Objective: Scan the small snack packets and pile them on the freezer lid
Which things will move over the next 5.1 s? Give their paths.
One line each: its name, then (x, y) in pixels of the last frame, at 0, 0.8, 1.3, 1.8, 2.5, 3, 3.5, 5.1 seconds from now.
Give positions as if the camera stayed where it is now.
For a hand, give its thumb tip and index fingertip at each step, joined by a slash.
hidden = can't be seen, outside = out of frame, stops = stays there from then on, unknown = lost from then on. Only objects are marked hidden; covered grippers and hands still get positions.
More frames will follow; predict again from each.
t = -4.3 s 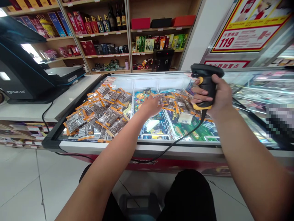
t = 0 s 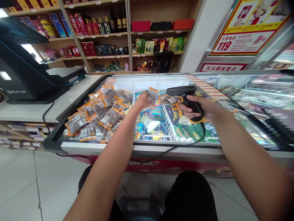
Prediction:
black and yellow barcode scanner: (189, 99) (191, 97) (193, 95) (192, 94) (192, 95) (188, 99) (186, 103) (187, 100)
orange-edged snack packet: (154, 96) (155, 94) (154, 99) (172, 99) (169, 101) (169, 101) hidden hidden
orange-edged snack packet: hidden hidden hidden hidden (146, 100) (154, 102) hidden (165, 103)
left hand: (151, 103)/(150, 99) (153, 101)/(152, 98) (153, 101)/(150, 96) (171, 112)/(170, 106) (143, 102)/(145, 101) (149, 106)/(149, 102) unknown
right hand: (185, 98)/(181, 102) (190, 93)/(184, 101) (191, 90)/(184, 98) (189, 89)/(184, 97) (188, 90)/(184, 97) (185, 97)/(181, 103) (182, 99)/(179, 106) (183, 95)/(181, 103)

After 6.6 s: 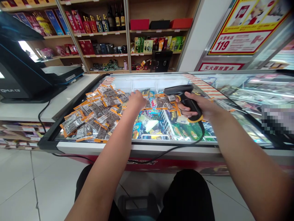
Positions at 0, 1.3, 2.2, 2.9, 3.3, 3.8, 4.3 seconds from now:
orange-edged snack packet: (150, 102) (159, 104) (159, 104) (159, 104) (159, 104) hidden hidden
orange-edged snack packet: hidden (137, 114) (146, 90) (147, 90) (146, 90) (159, 105) (159, 105)
left hand: (144, 99)/(141, 96) (140, 105)/(139, 101) (145, 89)/(147, 86) (146, 89)/(148, 87) (145, 89)/(147, 87) (146, 102)/(145, 100) (145, 103)/(142, 100)

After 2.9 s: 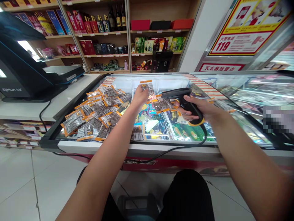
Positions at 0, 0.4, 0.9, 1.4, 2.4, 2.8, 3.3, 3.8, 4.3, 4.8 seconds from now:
black and yellow barcode scanner: (185, 101) (186, 100) (187, 98) (186, 98) (186, 98) (185, 99) (183, 98) (163, 95) stops
orange-edged snack packet: (147, 90) (147, 90) (160, 105) (160, 105) (160, 105) (160, 105) (160, 105) hidden hidden hidden
orange-edged snack packet: (137, 133) (137, 133) (137, 133) (137, 133) (137, 133) (142, 117) (144, 87) (138, 85) stops
left hand: (146, 89)/(148, 87) (146, 89)/(147, 87) (147, 102)/(146, 100) (145, 103)/(143, 100) (138, 120)/(136, 113) (139, 123)/(135, 118) (143, 96)/(143, 88) (139, 93)/(137, 85) stops
right hand: (181, 97)/(179, 105) (182, 96)/(179, 105) (181, 94)/(180, 101) (181, 94)/(180, 101) (181, 94)/(179, 103) (179, 95)/(178, 104) (177, 94)/(176, 101) (154, 91)/(158, 96) (153, 93)/(158, 98) (153, 94)/(158, 98)

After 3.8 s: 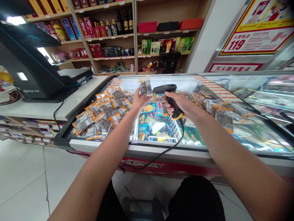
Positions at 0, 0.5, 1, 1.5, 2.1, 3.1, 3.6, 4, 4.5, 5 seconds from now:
orange-edged snack packet: (146, 87) (145, 87) (146, 87) (143, 88) (144, 90) (163, 102) hidden hidden hidden hidden
orange-edged snack packet: hidden hidden hidden hidden hidden hidden (138, 93) (138, 93) (143, 97) (159, 103)
left hand: (145, 95)/(144, 86) (146, 95)/(145, 87) (146, 95)/(145, 87) (145, 95)/(142, 86) (144, 95)/(141, 90) (136, 113)/(130, 110) (139, 100)/(136, 99) (140, 101)/(141, 91) (142, 104)/(144, 96) (143, 104)/(136, 96)
right hand: (161, 93)/(165, 98) (161, 95)/(166, 100) (161, 96)/(166, 101) (158, 98)/(165, 102) (160, 95)/(166, 99) (168, 89)/(170, 95) (165, 91)/(168, 97) (161, 97)/(164, 102) (162, 97)/(164, 103) (165, 91)/(168, 97)

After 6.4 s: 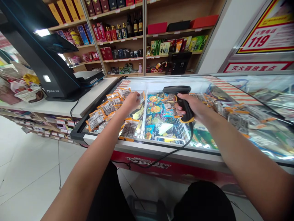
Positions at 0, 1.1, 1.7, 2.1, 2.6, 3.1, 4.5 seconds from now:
black and yellow barcode scanner: (181, 99) (180, 101) (180, 100) (179, 101) (179, 101) (175, 111) (184, 98)
orange-edged snack packet: (141, 98) (155, 103) (168, 104) hidden hidden hidden hidden
orange-edged snack packet: (130, 130) (130, 130) (130, 130) (133, 129) (145, 100) (146, 105) (161, 112)
left hand: (139, 100)/(140, 97) (148, 105)/(148, 98) (141, 112)/(142, 110) (134, 127)/(135, 120) (144, 97)/(143, 95) (142, 99)/(141, 96) (133, 122)/(138, 119)
right hand: (174, 94)/(176, 99) (172, 96)/(174, 102) (172, 96)/(176, 102) (172, 98)/(173, 103) (174, 99)/(173, 105) (167, 112)/(169, 115) (176, 94)/(177, 99)

